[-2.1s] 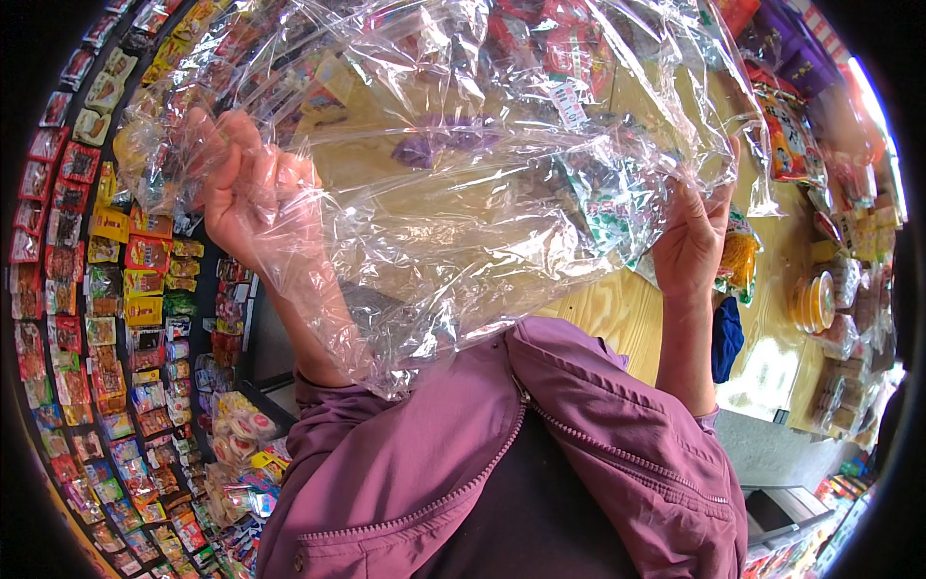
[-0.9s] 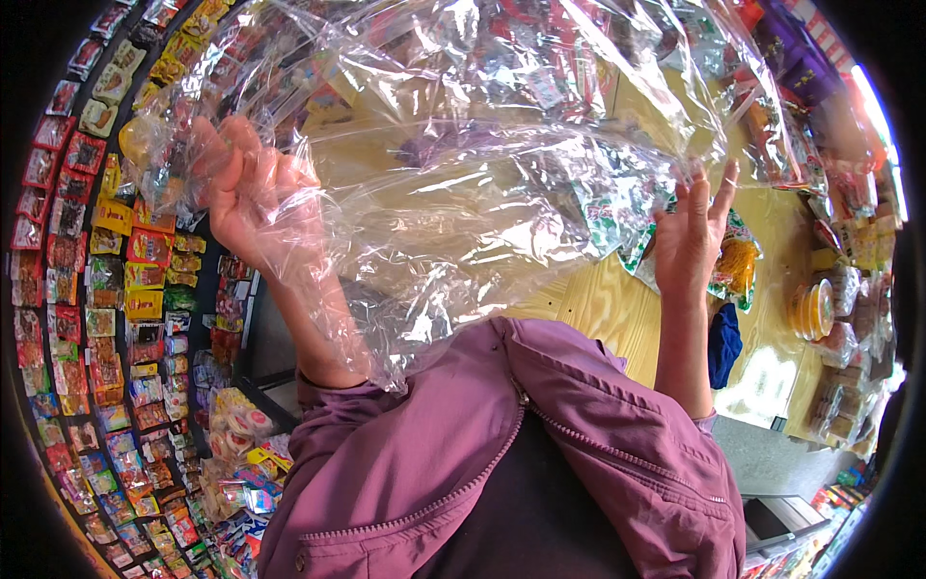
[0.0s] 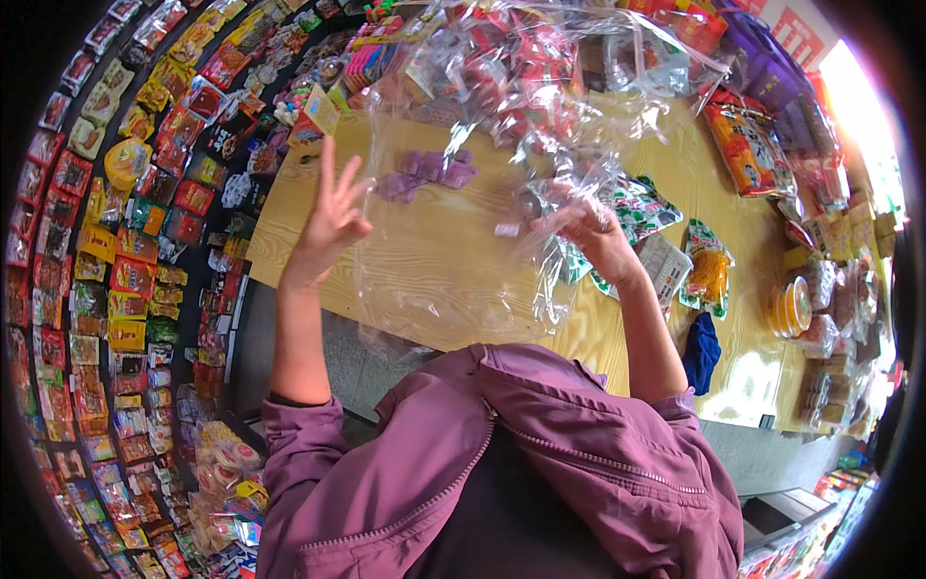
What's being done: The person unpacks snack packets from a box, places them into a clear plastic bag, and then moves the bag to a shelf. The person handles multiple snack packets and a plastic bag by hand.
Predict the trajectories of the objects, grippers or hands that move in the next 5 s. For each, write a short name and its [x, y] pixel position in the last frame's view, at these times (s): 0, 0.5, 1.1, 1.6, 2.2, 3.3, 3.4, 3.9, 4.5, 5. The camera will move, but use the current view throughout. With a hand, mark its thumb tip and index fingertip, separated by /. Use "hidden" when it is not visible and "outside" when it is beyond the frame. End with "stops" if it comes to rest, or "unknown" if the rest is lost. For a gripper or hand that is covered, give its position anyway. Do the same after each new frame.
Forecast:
large clear plastic bag: [485, 159] [505, 186] [497, 192] [518, 329] [534, 259] [538, 447] [561, 429] [678, 470] [669, 421] [658, 474]
left hand: [361, 225]/[325, 140] [411, 217]/[417, 192] [318, 215]/[271, 151] [486, 388]/[535, 341] [524, 271]/[556, 248] [502, 438]/[519, 423] [530, 367]/[543, 350] [633, 495]/[657, 458] [654, 405]/[669, 393] [649, 488]/[665, 447]
right hand: [559, 221]/[548, 187] [576, 249]/[566, 218] [603, 250]/[587, 249] [583, 311]/[567, 317] [580, 232]/[583, 199] [582, 502]/[570, 443] [570, 518]/[592, 460] [646, 471]/[668, 477] [646, 456]/[688, 468] [656, 487]/[652, 483]

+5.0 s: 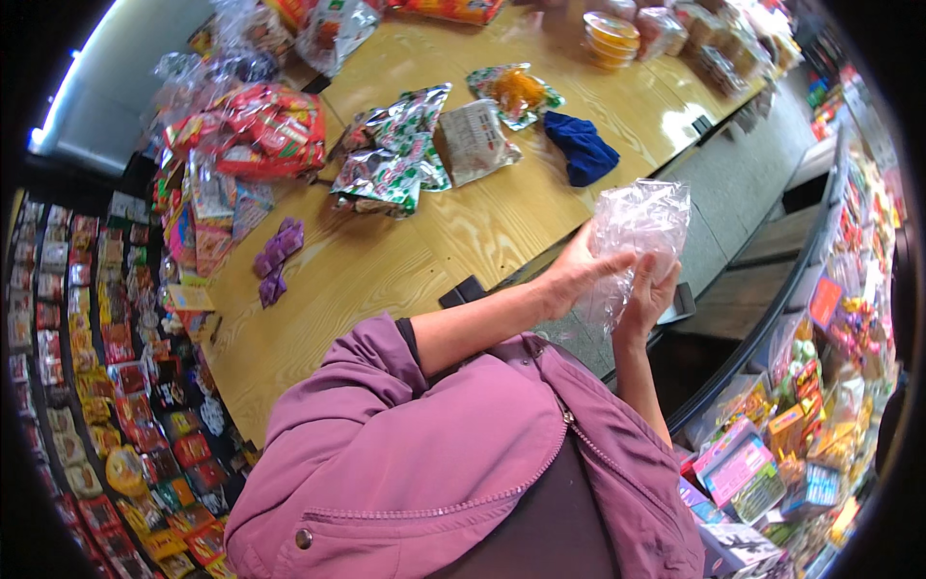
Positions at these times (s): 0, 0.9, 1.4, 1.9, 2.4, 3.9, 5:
large clear plastic bag: [637, 243] [546, 181] [609, 181] [605, 191] [452, 175] [566, 163] [428, 312]
white cardboard box: [677, 303] [677, 303] [677, 303] [677, 303] [677, 303] [728, 228] [476, 239]
white perforated cardboard insert: [662, 303] [662, 303] [662, 303] [662, 303] [662, 303] [718, 232] [487, 256]
left hand: [632, 258]/[618, 220] [530, 200]/[531, 185] [587, 173]/[588, 165] [594, 190]/[590, 171] [468, 208]/[463, 202] [566, 181]/[548, 155] [440, 307]/[429, 302]
right hand: [650, 254]/[646, 256] [577, 297]/[576, 284] [639, 310]/[635, 306] [649, 338]/[647, 336] [670, 306]/[669, 306] [746, 217]/[737, 208] [436, 165]/[414, 182]

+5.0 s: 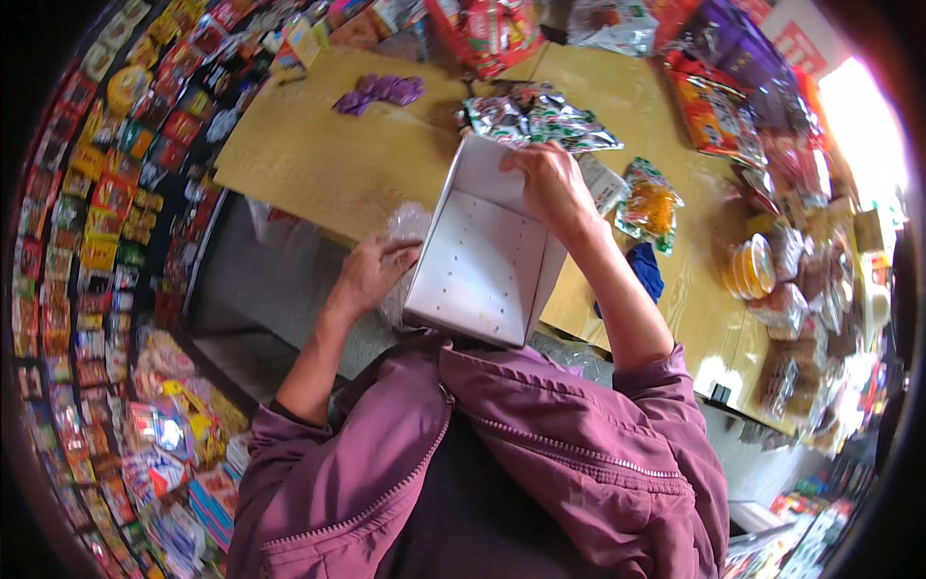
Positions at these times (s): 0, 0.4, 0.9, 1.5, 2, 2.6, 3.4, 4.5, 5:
large clear plastic bag: [405, 246] [356, 178] [360, 157] [343, 170] [332, 226] [356, 192] [361, 197] [343, 130] [320, 149]
white cardboard box: [485, 246] [403, 188] [406, 145] [408, 170] stops
white perforated cardboard insert: [477, 265] [411, 211] [415, 177] stops
green and white snack packet: [557, 119] [557, 119] [533, 104] [564, 83] [375, 134] [365, 86] [369, 83] [452, 95] [353, 168]
left hand: [414, 254]/[415, 242] [374, 198]/[364, 193] [382, 173]/[375, 167] [365, 163]/[347, 152] [297, 145]/[350, 161] [341, 148]/[349, 132] [342, 151]/[343, 136] [336, 156]/[337, 144] [333, 194]/[329, 185]
right hand: [534, 175]/[508, 165] [450, 132]/[436, 119] [535, 129]/[553, 97] [591, 88]/[572, 78] [411, 164]/[368, 160] [447, 76]/[453, 52] [404, 84]/[420, 70] [469, 110]/[478, 86] [385, 198]/[380, 169]

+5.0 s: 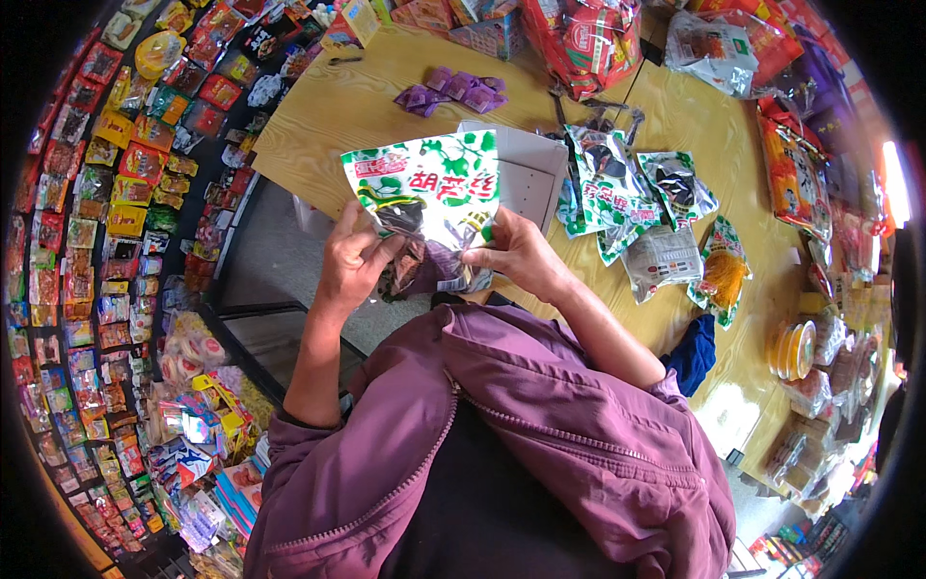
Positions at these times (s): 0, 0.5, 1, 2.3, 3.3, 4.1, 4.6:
large clear plastic bag: [386, 184] [359, 193] [461, 217] [380, 169] [406, 138] stops
white cardboard box: [524, 181] [524, 181] [524, 181] [524, 181] [524, 181] [516, 190] [507, 215]
white perforated cardboard insert: [524, 195] [524, 195] [524, 195] [524, 195] [524, 195] [510, 212] [497, 226]
green and white snack packet: [427, 206] [536, 127] [516, 121] [505, 127] [656, 237] [629, 284] [629, 284]
left hand: [401, 240]/[398, 227] [351, 214]/[349, 193] [446, 221]/[431, 159] [348, 174]/[346, 163] [473, 190]/[438, 143] [468, 184]/[462, 178] [472, 183]/[463, 158]
right hand: [465, 255]/[460, 214] [543, 168]/[553, 146] [527, 162]/[547, 151] [691, 193]/[722, 196] [684, 217]/[678, 217] [500, 186]/[526, 160] [519, 203]/[533, 176]

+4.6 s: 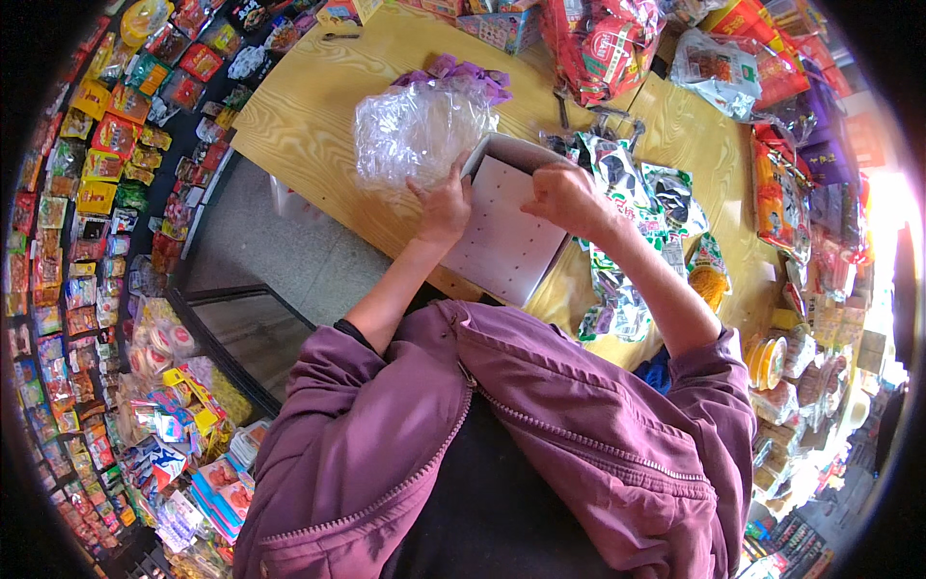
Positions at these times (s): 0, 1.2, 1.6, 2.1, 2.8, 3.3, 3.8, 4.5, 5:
large clear plastic bag: [420, 133] [420, 133] [420, 133] [420, 133] [420, 133] [420, 133] [416, 111] [439, 123] [439, 123]
white cardboard box: [506, 217] [522, 204] [533, 199] [530, 199] [624, 281] [528, 240] [548, 248] stops
white perforated cardboard insert: [503, 232] [727, 279] [701, 461] [557, 440] [539, 446] hidden hidden hidden hidden
green and white snack packet: [622, 289] [622, 289] [622, 289] [622, 289] [622, 289] [622, 289] [622, 289] [647, 297] [546, 176]
left hand: [470, 179]/[462, 152] [469, 169]/[470, 141] [481, 167]/[482, 138] [471, 172]/[462, 179] [557, 240]/[582, 200] [497, 221]/[478, 227] [430, 131]/[438, 105] [492, 183]/[478, 143] [464, 146]/[479, 120]
right hand: [522, 207]/[538, 180] [756, 329]/[800, 305] [700, 469]/[725, 489] [569, 440]/[593, 452] [547, 445]/[573, 462] [621, 354]/[633, 343] [639, 267]/[672, 251] [685, 284]/[678, 279] [601, 169]/[594, 166]

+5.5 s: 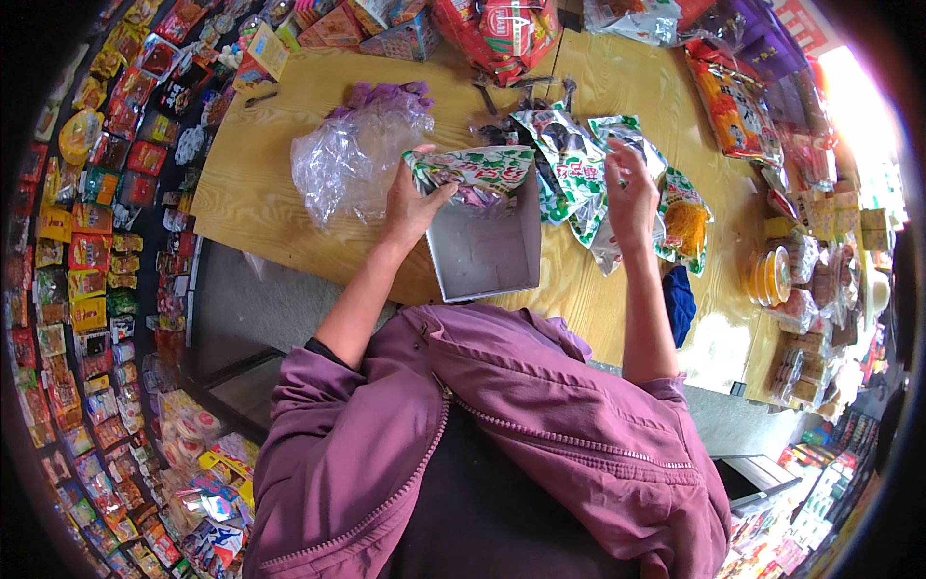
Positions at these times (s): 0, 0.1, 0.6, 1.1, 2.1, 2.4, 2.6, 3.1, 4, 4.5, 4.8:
green and white snack packet: [470, 177] [473, 177] [469, 176] [476, 179] [501, 144] [507, 139] [505, 136] [526, 166] stops
green and white snack packet: [567, 153] [567, 153] [565, 148] [644, 147] [464, 202] [474, 201] [474, 203] [499, 213] [499, 213] hidden hidden
green and white snack packet: [550, 195] [550, 195] [550, 195] [550, 195] [550, 195] [550, 195] [579, 176] [643, 163] [568, 281] [516, 273] [468, 236]
left hand: [454, 189]/[429, 149] [457, 186]/[431, 147] [454, 188]/[433, 153] [456, 185]/[440, 168] [450, 199]/[388, 146] [463, 204]/[394, 150] [468, 215]/[390, 154] [471, 199]/[417, 131] [431, 221]/[433, 208] [403, 188]/[462, 174] [436, 228]/[435, 203]
right hand: [605, 167]/[611, 142] [614, 188]/[618, 159] [600, 173]/[617, 163] [700, 156]/[726, 120] [511, 192]/[495, 169] [579, 234]/[565, 185] [571, 203]/[558, 177] [694, 135]/[681, 147] [589, 245]/[583, 229] [509, 323]/[486, 301] [504, 316]/[519, 252]

